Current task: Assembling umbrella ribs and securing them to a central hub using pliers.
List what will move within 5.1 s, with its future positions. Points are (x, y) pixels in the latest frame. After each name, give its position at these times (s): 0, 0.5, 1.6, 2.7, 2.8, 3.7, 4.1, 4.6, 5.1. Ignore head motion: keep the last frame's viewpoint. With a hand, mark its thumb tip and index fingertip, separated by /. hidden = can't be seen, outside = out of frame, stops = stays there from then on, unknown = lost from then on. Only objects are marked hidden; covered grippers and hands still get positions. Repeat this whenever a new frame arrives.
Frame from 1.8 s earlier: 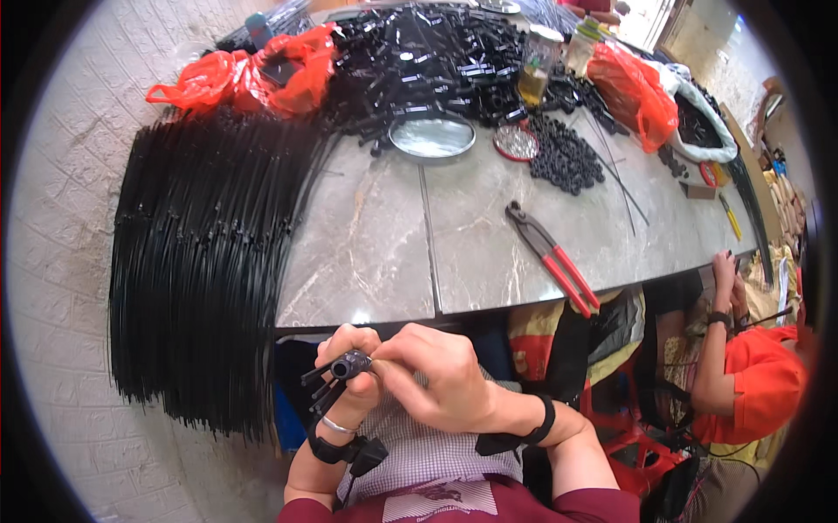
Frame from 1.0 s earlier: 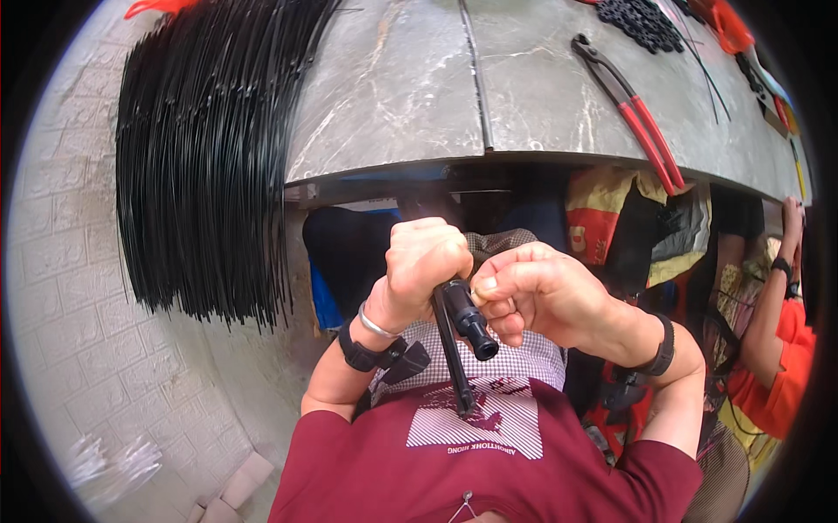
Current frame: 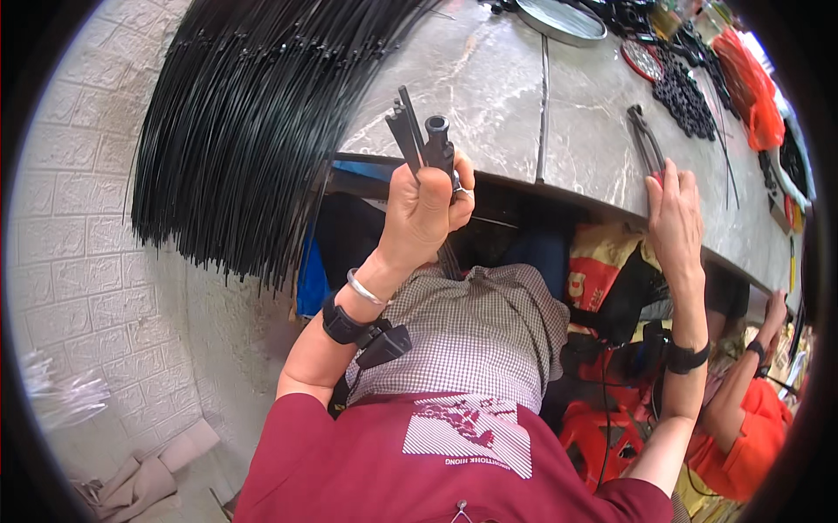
black umbrella rib bundle with hub: (432, 150) (448, 148) (458, 187) (453, 199) (450, 203) (454, 205) (454, 200) (461, 195) (451, 188)
red-handled pliers: (653, 160) (536, 237) (543, 251) (532, 279) (537, 260) (533, 283) (525, 291) (530, 304) (516, 284)
left hand: (429, 182)/(465, 189) (450, 164)/(475, 178) (461, 206)/(481, 192) (446, 229)/(484, 199) (440, 227)/(480, 203) (427, 231)/(486, 210) (422, 225)/(484, 220) (428, 213)/(484, 220) (419, 206)/(484, 214)
right hand: (653, 181)/(669, 160) (558, 279)/(552, 232) (555, 290)/(573, 244) (549, 322)/(549, 275) (574, 285)/(578, 241) (550, 336)/(568, 301) (555, 361)/(548, 334) (554, 373)/(523, 344) (538, 333)/(527, 278)

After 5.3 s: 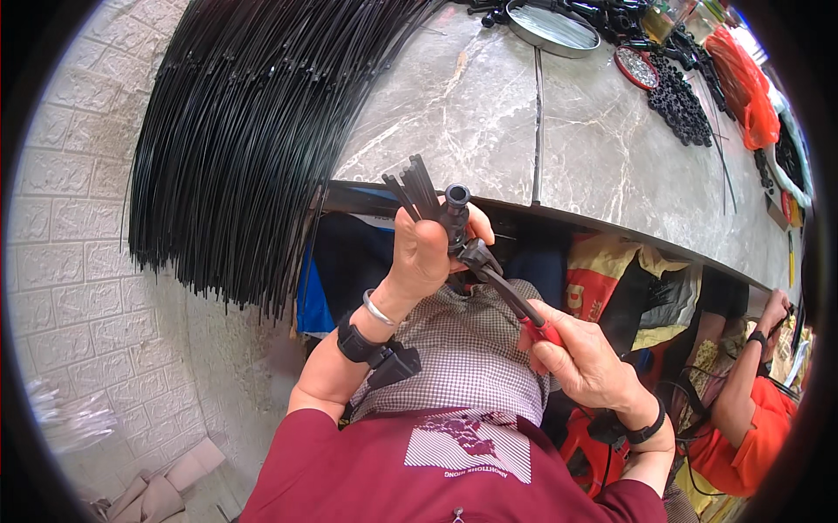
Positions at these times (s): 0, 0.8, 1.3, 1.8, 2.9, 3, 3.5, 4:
black umbrella rib bundle with hub: (445, 216) (449, 213) (423, 205) (429, 219) (409, 222) stops
red-handled pliers: (515, 301) (520, 298) (630, 183) stops
left hand: (409, 239)/(478, 238) (418, 233)/(484, 222) (408, 224)/(448, 227) (420, 230)/(455, 239) (405, 232)/(438, 241) stops
right hand: (537, 353)/(524, 302) (537, 344)/(533, 327) (636, 221)/(645, 184) (619, 72)/(614, 66) (621, 57)/(621, 51) (624, 57)/(624, 53) (619, 71)/(615, 65) (617, 72)/(612, 71)

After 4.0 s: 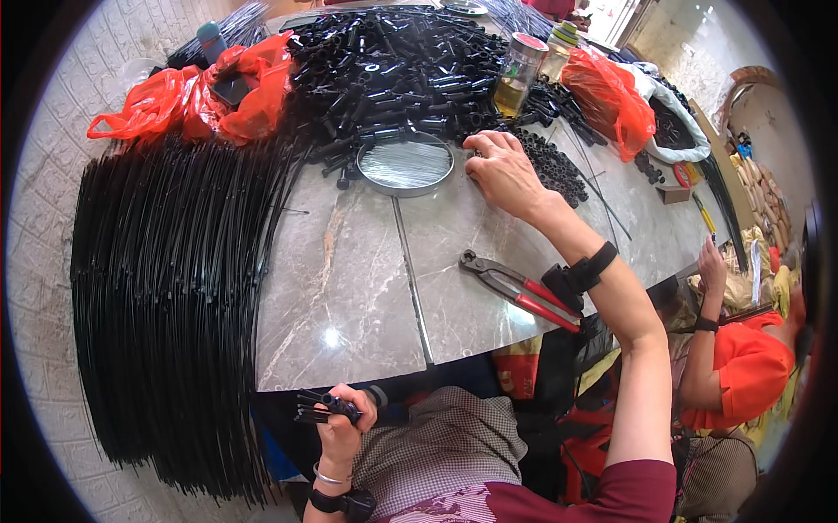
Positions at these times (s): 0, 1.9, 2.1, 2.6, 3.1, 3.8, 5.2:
left hand: (333, 424)/(363, 409) (324, 425)/(356, 410) (323, 423)/(353, 409) (316, 431)/(348, 412) (320, 438)/(351, 420) (328, 436)/(355, 420) (332, 420)/(356, 410)
right hand: (479, 173)/(474, 171) (468, 173)/(462, 171) (469, 175)/(466, 174) (482, 157)/(483, 150) (463, 187)/(465, 180) (545, 128)/(543, 130) (505, 145)/(504, 144)

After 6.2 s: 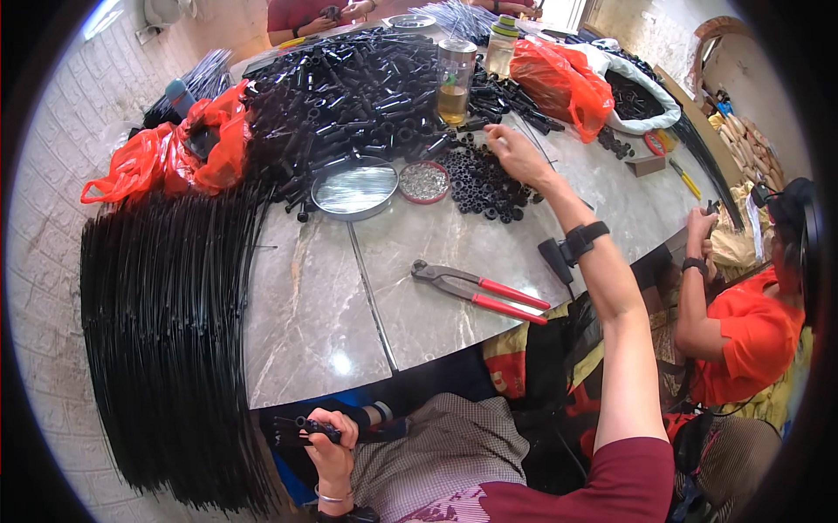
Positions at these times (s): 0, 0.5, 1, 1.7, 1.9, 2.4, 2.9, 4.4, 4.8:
black umbrella rib bundle with hub: (314, 429) (308, 433) (305, 449) (282, 461) (276, 468) (287, 436) (288, 427) (295, 428) (301, 433)
thin metal wire: hidden hidden (544, 161) (481, 252) (451, 293) (353, 412) (322, 433) (328, 430) (332, 435)
left hand: (310, 440)/(339, 428) (303, 446)/(333, 434) (301, 460)/(329, 445) (275, 480)/(313, 454) (275, 490)/(315, 461) (284, 457)/(324, 433) (287, 455)/(313, 394) (294, 451)/(331, 399) (303, 456)/(329, 396)
right hand: (489, 138)/(489, 136) (543, 184)/(543, 183) (540, 175)/(539, 173) (438, 358)/(430, 355) (400, 394)/(391, 387) (380, 395)/(365, 390) (332, 431)/(321, 426) (334, 429)/(331, 422) (339, 431)/(334, 428)

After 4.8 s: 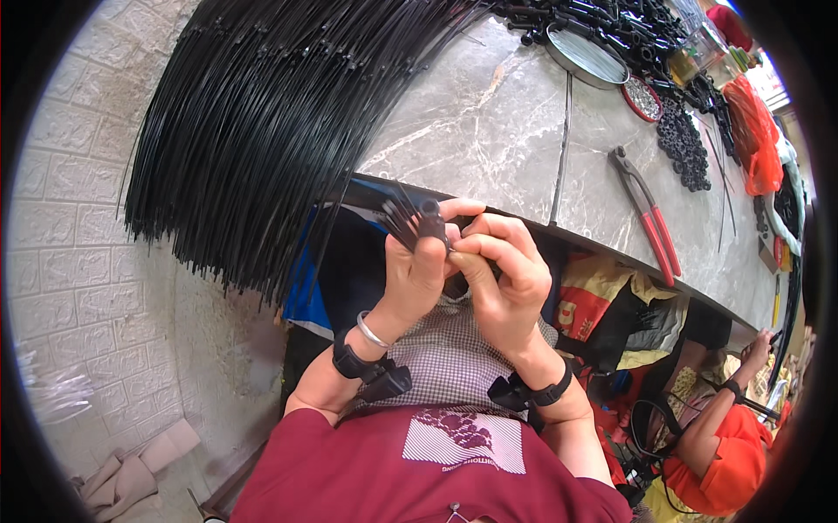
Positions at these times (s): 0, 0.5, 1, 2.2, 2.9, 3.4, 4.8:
black umbrella rib bundle with hub: (424, 225) (424, 227) (424, 230) (404, 231) (409, 222) (433, 227) (431, 202)
red-handled pliers: (648, 213) (648, 213) (648, 213) (648, 213) (646, 199) (529, 328) (530, 310)
left hand: (431, 248)/(469, 208) (420, 252)/(472, 205) (432, 261)/(472, 208) (402, 264)/(460, 201) (405, 247)/(466, 194) (415, 241)/(491, 209) (396, 204)/(496, 215)
right hand: (462, 250)/(464, 242) (459, 259)/(463, 250) (455, 264)/(461, 251) (601, 205)/(603, 199) (643, 221)/(649, 206) (554, 363)/(524, 336) (551, 338)/(527, 329)

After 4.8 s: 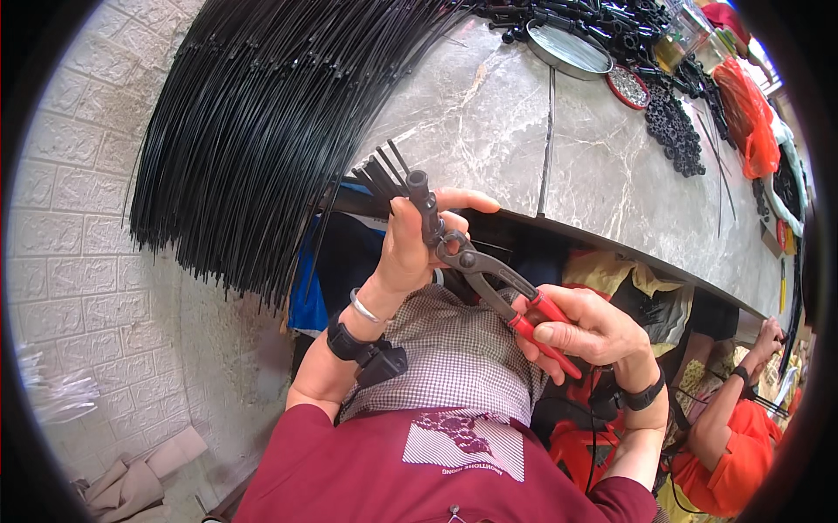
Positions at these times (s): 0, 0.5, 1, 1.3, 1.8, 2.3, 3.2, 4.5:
black umbrella rib bundle with hub: (415, 199) (392, 181) (399, 198) (401, 202) (404, 204) (420, 207) (419, 204) (408, 187)
red-handled pliers: (513, 298) (541, 266) (654, 189) (654, 189) (654, 189) (654, 189) (654, 189) (650, 198)
left hand: (378, 201)/(483, 210) (357, 183)/(463, 181) (368, 202)/(471, 189) (373, 211)/(473, 196) (382, 209)/(469, 191) (405, 216)/(473, 190) (405, 211)/(463, 183) (388, 194)/(444, 220)
right hand: (541, 328)/(519, 321) (551, 326)/(552, 287) (631, 218)/(632, 200) (613, 201)/(611, 193) (593, 205)/(593, 197) (481, 234)/(487, 213) unknown

